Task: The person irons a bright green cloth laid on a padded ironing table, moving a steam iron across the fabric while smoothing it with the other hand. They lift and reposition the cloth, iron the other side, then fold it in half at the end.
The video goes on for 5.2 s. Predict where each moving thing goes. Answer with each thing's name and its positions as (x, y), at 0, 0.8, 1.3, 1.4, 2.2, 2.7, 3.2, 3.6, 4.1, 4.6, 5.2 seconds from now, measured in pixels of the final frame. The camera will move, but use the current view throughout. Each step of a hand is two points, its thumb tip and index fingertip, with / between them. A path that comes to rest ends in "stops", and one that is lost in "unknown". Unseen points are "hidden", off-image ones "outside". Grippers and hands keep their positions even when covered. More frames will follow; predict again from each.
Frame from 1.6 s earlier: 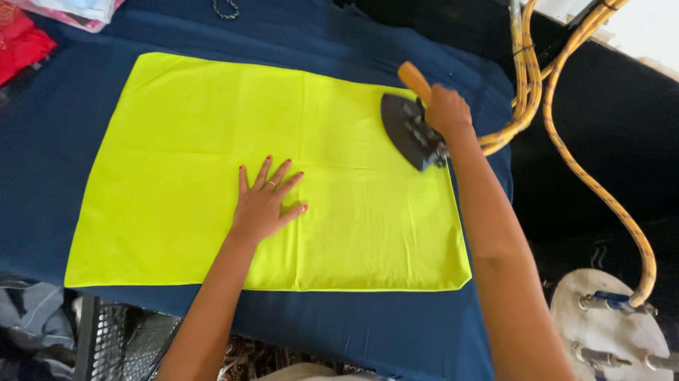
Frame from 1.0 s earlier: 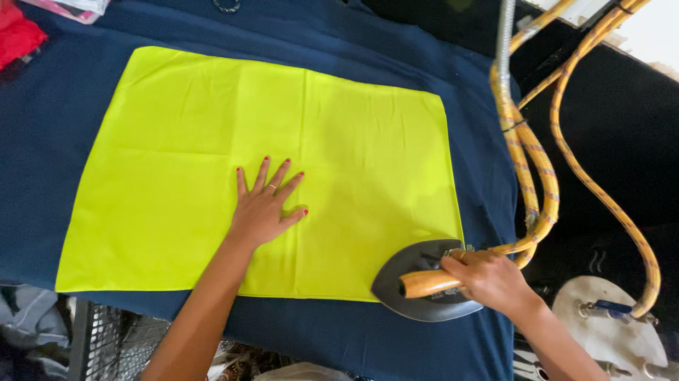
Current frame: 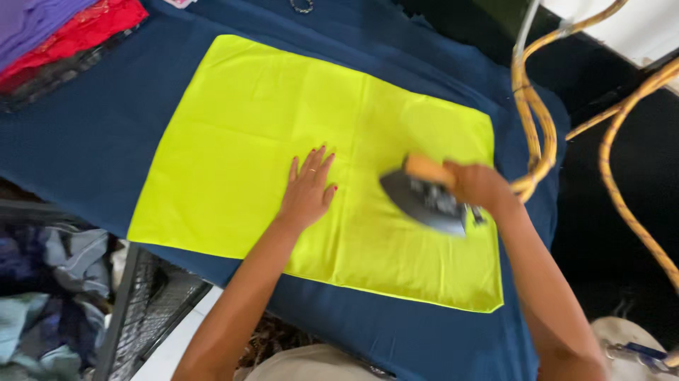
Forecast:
steam iron with wooden handle: (426, 197) (373, 165) (359, 136) (358, 159) (279, 79) (238, 92) (219, 232) (317, 122) (344, 160) (380, 267) (420, 118)
left hand: (335, 188)/(332, 155) (277, 183)/(260, 147) (192, 172)/(184, 136) (184, 171)/(180, 138) (172, 166)/(159, 172) (166, 155)/(153, 161) (163, 156)/(155, 159) (161, 157)/(152, 158) (160, 163)/(151, 162) (307, 201)/(297, 170) (319, 216)/(314, 186)
right hand: (451, 186)/(445, 167) (397, 143)/(403, 138) (382, 112)/(380, 98) (382, 143)/(377, 127) (303, 56)/(308, 49) (258, 69)/(250, 54) (257, 205)/(248, 192) (341, 92)/(343, 82) (363, 135)/(362, 121) (402, 255)/(398, 245) (429, 98)/(435, 86)

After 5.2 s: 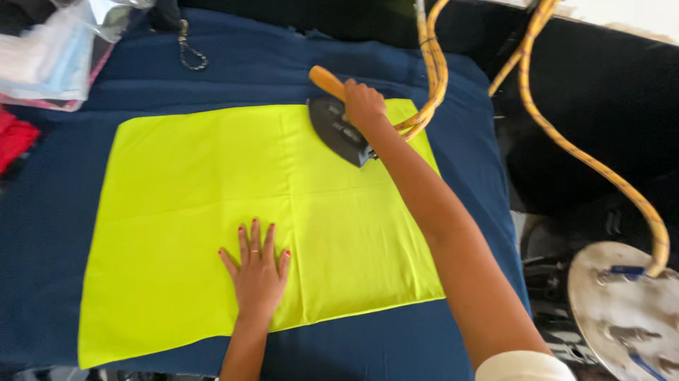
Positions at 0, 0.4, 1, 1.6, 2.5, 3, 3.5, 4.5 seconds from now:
steam iron with wooden handle: (341, 127) (391, 241) (419, 158) (450, 120) stops
bright green cloth: (265, 220) (265, 220) (265, 220) (265, 220) (264, 215) (237, 215) (236, 223) (304, 201)
left hand: (285, 253)/(270, 226) (306, 265)/(277, 226) (306, 272)/(281, 231) (307, 271)/(283, 233) (316, 333)/(311, 309) (250, 317)/(251, 306) (38, 279)/(42, 259) (204, 290)/(195, 254)
right hand: (348, 101)/(349, 88) (407, 225)/(396, 206) (441, 135)/(441, 126) (455, 101)/(472, 78) (274, 110)/(274, 96) (281, 65)/(278, 52) (387, 33)/(377, 13) (446, 234)/(444, 217)

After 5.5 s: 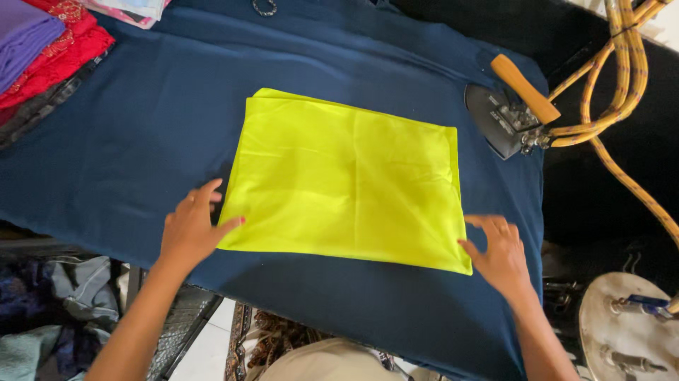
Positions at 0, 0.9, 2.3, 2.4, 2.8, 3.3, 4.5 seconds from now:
steam iron with wooden handle: (505, 116) (505, 116) (505, 116) (505, 116) (505, 116) (494, 125) (409, 151)
left hand: (240, 220)/(218, 181) (261, 96)/(253, 94) (277, 194)/(244, 160) (313, 192)/(289, 154) (440, 184)/(442, 159) (416, 205)/(407, 169) (248, 158)/(233, 159)
right hand: (464, 241)/(469, 218) (447, 134)/(451, 132) (441, 222)/(448, 192) (438, 220)/(443, 194) (447, 215)/(451, 208) (506, 112)/(528, 101) (423, 142)/(426, 128)

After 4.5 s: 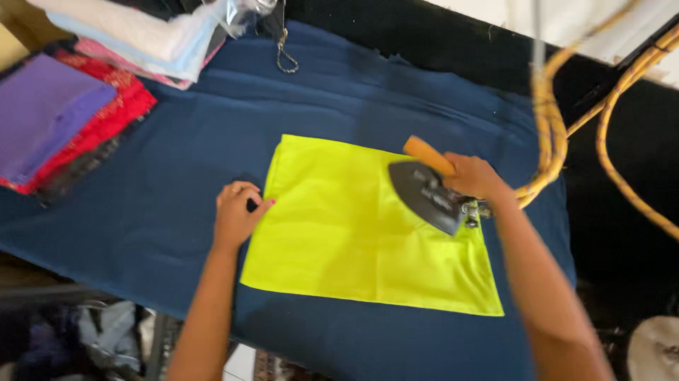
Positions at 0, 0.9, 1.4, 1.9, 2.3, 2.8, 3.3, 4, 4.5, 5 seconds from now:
steam iron with wooden handle: (429, 193) (363, 202) (340, 172) (323, 166) (327, 186) (424, 194) (450, 231) (414, 238) (382, 263) (324, 223)
left hand: (271, 203)/(257, 204) (275, 197)/(268, 200) (267, 196)/(268, 194) (278, 201)/(269, 206) (273, 201)/(268, 205) (272, 203)/(266, 207) (271, 201)/(263, 205) (274, 227)/(255, 231) (278, 225)/(262, 228) (264, 198)/(263, 200)
right hand: (442, 183)/(443, 170) (367, 184)/(376, 170) (347, 151)/(343, 137) (335, 134)/(333, 122) (334, 165)/(322, 152) (442, 168)/(446, 157) (467, 219)/(451, 198) (424, 215)/(444, 212) (402, 259)/(398, 242) (329, 202)/(337, 189)

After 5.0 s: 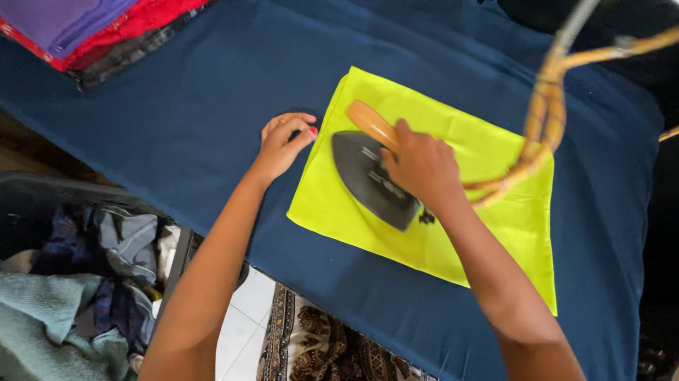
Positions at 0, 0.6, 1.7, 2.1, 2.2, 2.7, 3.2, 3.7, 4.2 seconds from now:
steam iron with wooden handle: (377, 175) (353, 220) (397, 178) (442, 242) (457, 218) (494, 163) (492, 293) (532, 173) (503, 274)
left hand: (314, 135)/(311, 136) (304, 118)/(314, 112) (324, 134)/(325, 133) (339, 132)/(318, 118) (338, 132)/(319, 114) (356, 145)/(366, 128) (327, 139)/(329, 109) (316, 129)/(325, 115) (317, 132)/(331, 120)
right hand: (389, 151)/(401, 139) (378, 198)/(370, 180) (416, 154)/(414, 137) (476, 222)/(479, 212) (491, 196)/(497, 189) (523, 139)/(529, 128) (531, 291)/(529, 269) (570, 156)/(579, 146) (532, 277)/(514, 236)

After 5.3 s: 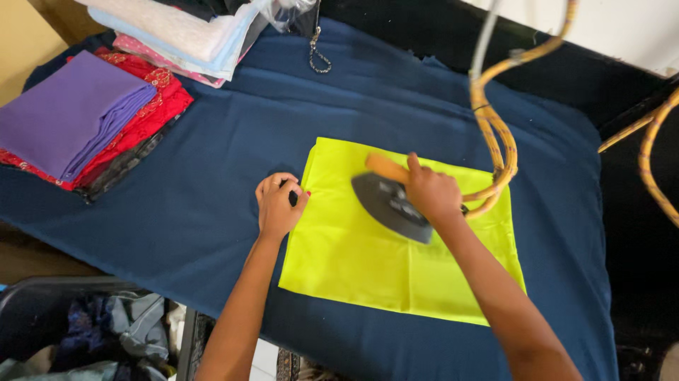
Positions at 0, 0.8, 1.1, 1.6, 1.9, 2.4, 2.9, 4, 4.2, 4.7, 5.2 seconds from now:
steam iron with wooden handle: (394, 203) (346, 182) (344, 190) (391, 289) (444, 209) (458, 251) (478, 284) (477, 293) (470, 251) (450, 225) (419, 267)
left hand: (308, 193)/(299, 194) (298, 184)/(295, 175) (295, 180)/(296, 168) (311, 209)/(317, 188) (311, 206)/(318, 188) (301, 205)/(312, 191) (311, 208)/(302, 187) (316, 212)/(303, 191) (316, 211)/(302, 192) (309, 204)/(297, 183) (300, 206)/(294, 179)
right hand: (410, 175)/(412, 159) (361, 158)/(361, 135) (352, 167)/(347, 149) (413, 273)/(404, 259) (468, 184)/(471, 169) (483, 238)/(471, 216) (509, 266)/(512, 257) (496, 293)/(494, 268) (486, 233)/(496, 225) (470, 216)/(462, 194) (445, 247)/(446, 243)

